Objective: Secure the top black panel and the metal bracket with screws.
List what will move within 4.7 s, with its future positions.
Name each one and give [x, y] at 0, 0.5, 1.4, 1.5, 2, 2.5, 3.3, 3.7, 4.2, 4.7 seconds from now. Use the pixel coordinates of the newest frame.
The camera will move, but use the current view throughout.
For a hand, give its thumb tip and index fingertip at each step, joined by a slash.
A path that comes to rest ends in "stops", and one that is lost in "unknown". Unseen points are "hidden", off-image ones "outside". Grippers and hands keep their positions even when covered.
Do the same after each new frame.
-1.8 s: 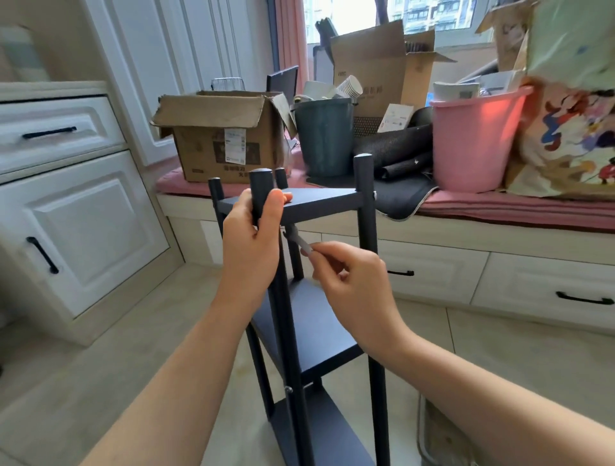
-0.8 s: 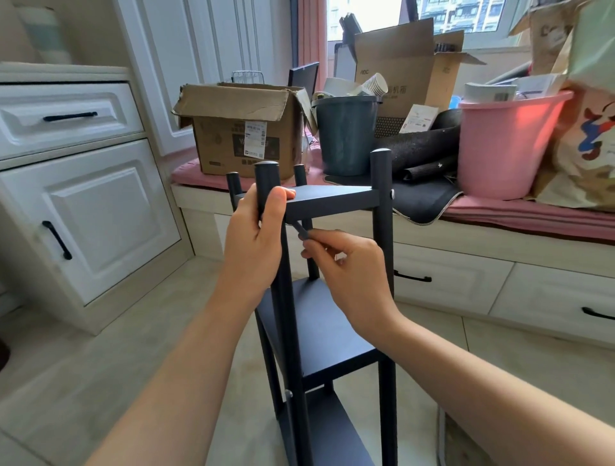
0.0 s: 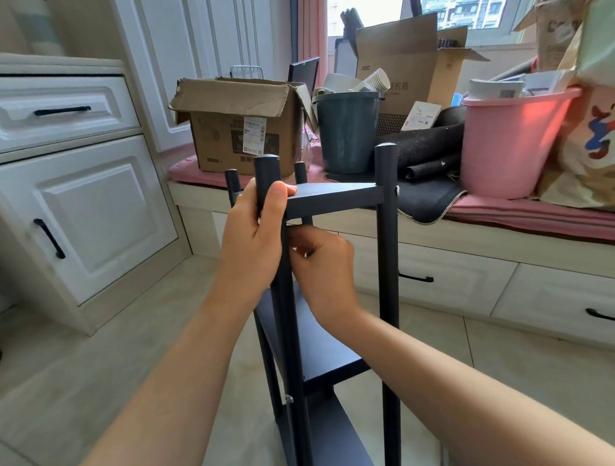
black three-tier shelf rack: [320, 338] [323, 343] [324, 339] [324, 340] [323, 342] [320, 344] [324, 338] [330, 338] [333, 341] [325, 334]
small silver wrench: [294, 239] [294, 240] [311, 227] [311, 228] [292, 237] [290, 232] [317, 236] [433, 224] [415, 257] [405, 262]
left hand: [275, 183]/[297, 189] [277, 186]/[298, 192] [278, 186]/[296, 192] [276, 185]/[295, 192] [276, 185]/[297, 193] [276, 185]/[296, 191] [284, 185]/[293, 194] [294, 197]/[294, 199] [299, 190]/[301, 214] [253, 175]/[259, 176]
right hand: [285, 241]/[276, 242] [298, 249]/[284, 248] [317, 232]/[308, 227] [316, 233]/[307, 228] [291, 246]/[281, 244] [286, 239]/[277, 244] [323, 250]/[314, 248] [430, 241]/[421, 247] [409, 270]/[397, 274] [399, 275]/[386, 280]

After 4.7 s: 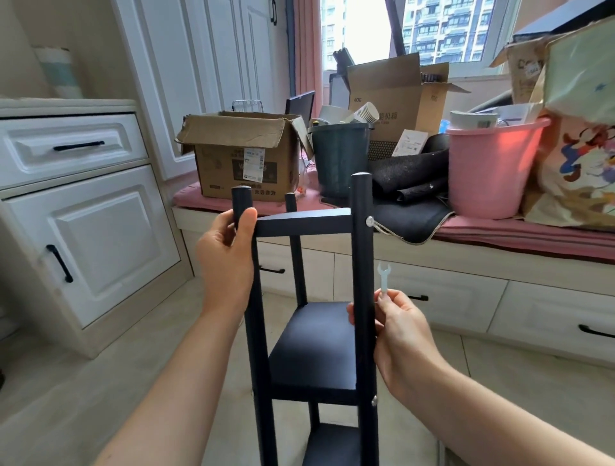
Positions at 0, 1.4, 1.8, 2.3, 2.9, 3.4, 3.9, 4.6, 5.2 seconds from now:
black three-tier shelf rack: [312, 348] [284, 363] [293, 357] [291, 355] [291, 355] [291, 356] [290, 354] [296, 359] [302, 360]
small silver wrench: [384, 281] hidden hidden [288, 269] [280, 260] hidden hidden [288, 261] [291, 258]
left hand: [248, 207]/[253, 206] [311, 250]/[292, 228] [301, 255]/[291, 230] [282, 261]/[271, 237] [280, 263]/[269, 232] [277, 266]/[267, 234] [274, 268]/[266, 235] [280, 266]/[268, 234] [285, 263]/[274, 232]
right hand: [380, 293]/[368, 297] [301, 310]/[290, 328] [295, 312]/[284, 326] [294, 279]/[288, 279] [285, 270]/[277, 265] [272, 269]/[262, 266] [260, 272]/[247, 271] [294, 271]/[290, 270] [291, 263]/[286, 260]

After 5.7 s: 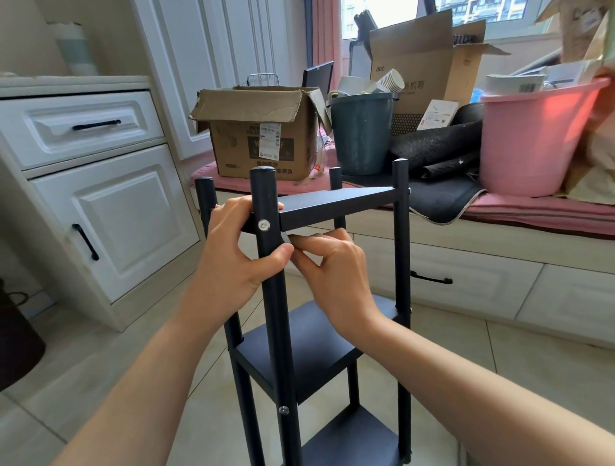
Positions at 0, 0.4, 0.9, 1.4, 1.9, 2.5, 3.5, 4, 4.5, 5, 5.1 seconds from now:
black three-tier shelf rack: [311, 344] [302, 338] [296, 334] [290, 338] [292, 338] [294, 340] [302, 342] [311, 345] [310, 337] [347, 332] [343, 335]
small silver wrench: [287, 239] [275, 238] [262, 237] [261, 242] [262, 239] hidden [317, 258] [445, 250] [424, 254] [454, 243] [443, 245]
left hand: [292, 241]/[279, 209] [272, 243]/[268, 208] [249, 240]/[250, 206] [246, 234]/[245, 207] [248, 235]/[248, 209] [247, 236]/[249, 209] [244, 248]/[248, 217] [240, 250]/[242, 218] [235, 245]/[237, 214] [235, 235]/[229, 216] [229, 233]/[207, 207]
right hand: [288, 248]/[282, 237] [267, 248]/[261, 243] [267, 249]/[255, 252] [270, 250]/[267, 255] [265, 247]/[260, 247] [252, 251]/[248, 252] [321, 272]/[316, 288] [447, 259]/[433, 272] [416, 269]/[404, 271] [451, 264]/[437, 266] [443, 262]/[428, 270]

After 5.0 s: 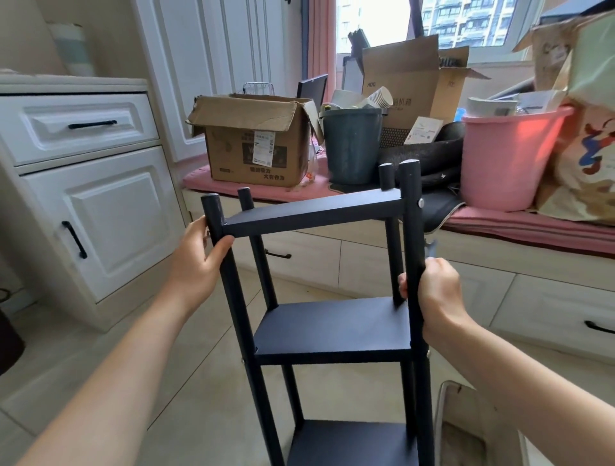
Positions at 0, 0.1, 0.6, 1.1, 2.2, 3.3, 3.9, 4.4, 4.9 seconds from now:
black three-tier shelf rack: [332, 329] [328, 332] [279, 342] [277, 338] [284, 343] [298, 347] [294, 344] [298, 348] [298, 349]
small silver wrench: [430, 250] [421, 251] [335, 249] [317, 256] [287, 237] hidden [283, 239] [302, 238] [297, 236]
left hand: [230, 236]/[225, 218] [225, 234]/[205, 209] [305, 219]/[287, 196] [290, 227]/[275, 205] [274, 235]/[268, 204] [288, 245]/[289, 209] [282, 239]/[281, 206] [283, 244]/[285, 213] [288, 244]/[290, 213]
right hand: [428, 269]/[415, 270] [420, 267]/[407, 273] [336, 259]/[329, 282] [326, 266]/[311, 282] [299, 247]/[284, 263] [281, 250]/[268, 259] [283, 245]/[272, 257] [316, 247]/[302, 256] [302, 243]/[293, 249]

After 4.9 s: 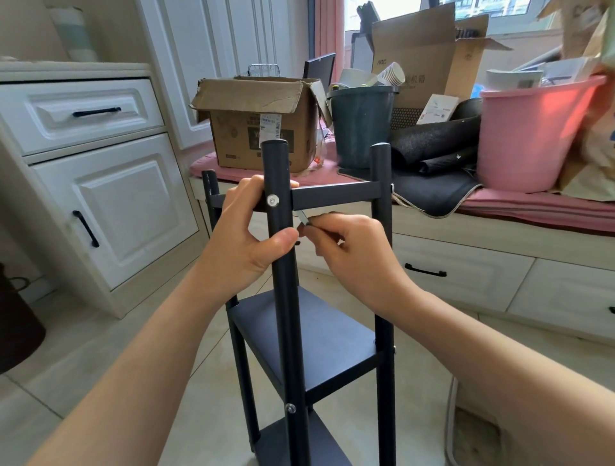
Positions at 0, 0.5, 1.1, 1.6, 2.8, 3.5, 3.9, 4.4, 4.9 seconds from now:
black three-tier shelf rack: [306, 336] [306, 335] [301, 329] [307, 334] [307, 334] [296, 333] [301, 338] [312, 332] [356, 313]
small silver wrench: [304, 219] [296, 217] [286, 216] [307, 222] hidden [325, 227] [391, 249] [375, 249] hidden
left hand: [294, 227]/[295, 193] [296, 229]/[296, 194] [284, 220]/[284, 186] [299, 209]/[297, 189] [291, 208]/[296, 183] [277, 205]/[278, 182] [285, 215]/[284, 188] [304, 205]/[305, 183] [316, 198]/[312, 172]
right hand: [309, 226]/[299, 232] [293, 235]/[287, 247] [287, 225]/[280, 238] [315, 228]/[306, 241] [291, 225]/[291, 240] [337, 240]/[332, 258] [395, 267]/[386, 273] [390, 278]/[390, 277] [420, 281]/[416, 274]

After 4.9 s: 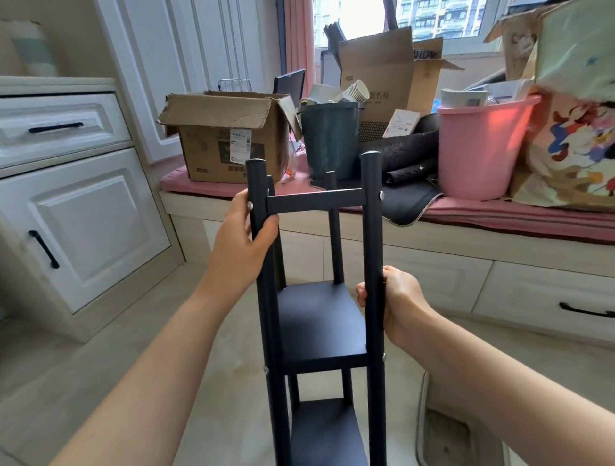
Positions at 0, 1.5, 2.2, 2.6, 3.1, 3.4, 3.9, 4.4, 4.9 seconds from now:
black three-tier shelf rack: [317, 325] [297, 339] [270, 337] [268, 336] [270, 339] [273, 338] [272, 338] [274, 336] [268, 336]
left hand: [275, 215]/[271, 190] [300, 221]/[288, 189] [239, 224]/[244, 209] [236, 222]/[244, 207] [241, 221]/[247, 203] [243, 222]/[251, 205] [245, 223]/[254, 208] [242, 223]/[251, 207] [229, 225]/[240, 205]
right hand: [379, 290]/[373, 284] [305, 279]/[290, 291] [258, 248]/[242, 253] [258, 246]/[244, 251] [246, 252]/[240, 254] [256, 246]/[248, 247] [257, 239]/[249, 243] [245, 242]/[237, 245] [236, 242]/[229, 245]

